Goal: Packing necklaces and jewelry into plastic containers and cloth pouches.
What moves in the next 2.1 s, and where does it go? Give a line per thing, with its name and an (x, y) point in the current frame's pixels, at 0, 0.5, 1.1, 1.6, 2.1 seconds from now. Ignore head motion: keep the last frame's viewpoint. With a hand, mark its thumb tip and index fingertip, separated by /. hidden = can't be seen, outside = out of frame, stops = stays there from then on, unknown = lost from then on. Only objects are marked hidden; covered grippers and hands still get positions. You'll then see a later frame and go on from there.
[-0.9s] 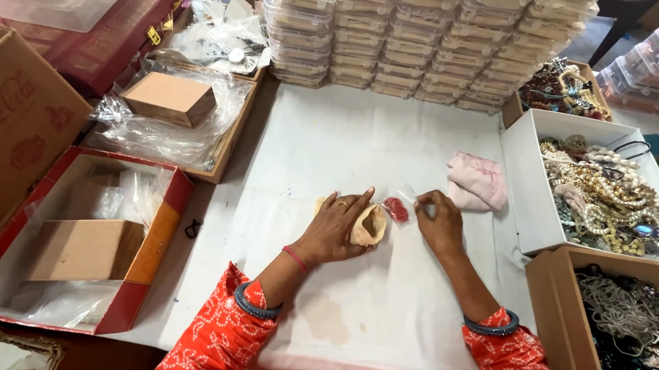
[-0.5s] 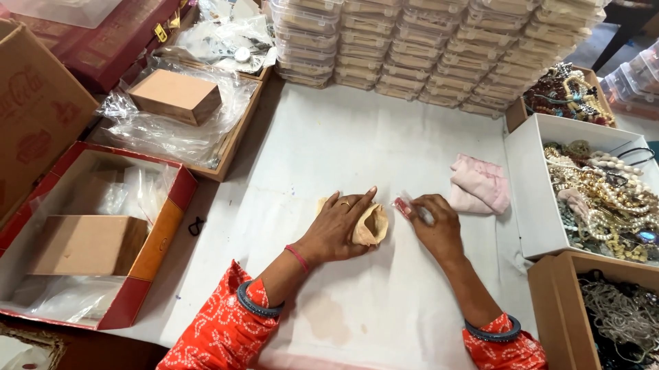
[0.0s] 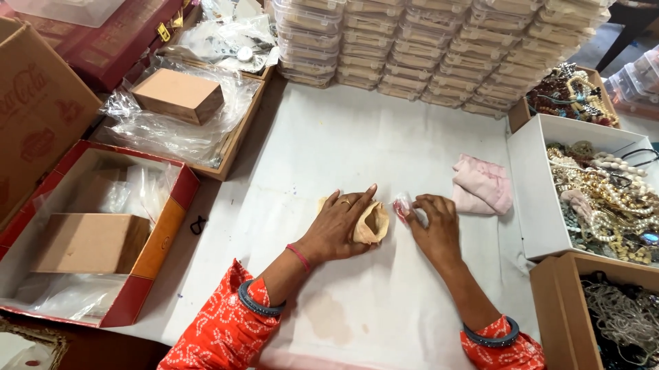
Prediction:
small clear plastic bag with red jewelry: (403, 209) (389, 223) (392, 226) hidden hidden
cream cloth pouch: (361, 220) (359, 219) (361, 222) (348, 216) (342, 228)
left hand: (376, 249)/(374, 185) (377, 246)/(370, 183) (385, 251)/(381, 199) (380, 236)/(372, 234) (381, 241)/(373, 239)
right hand: (409, 214)/(416, 205) (399, 225)/(398, 214) (387, 230)/(390, 219) (386, 234)/(389, 226) (382, 246)/(374, 243)

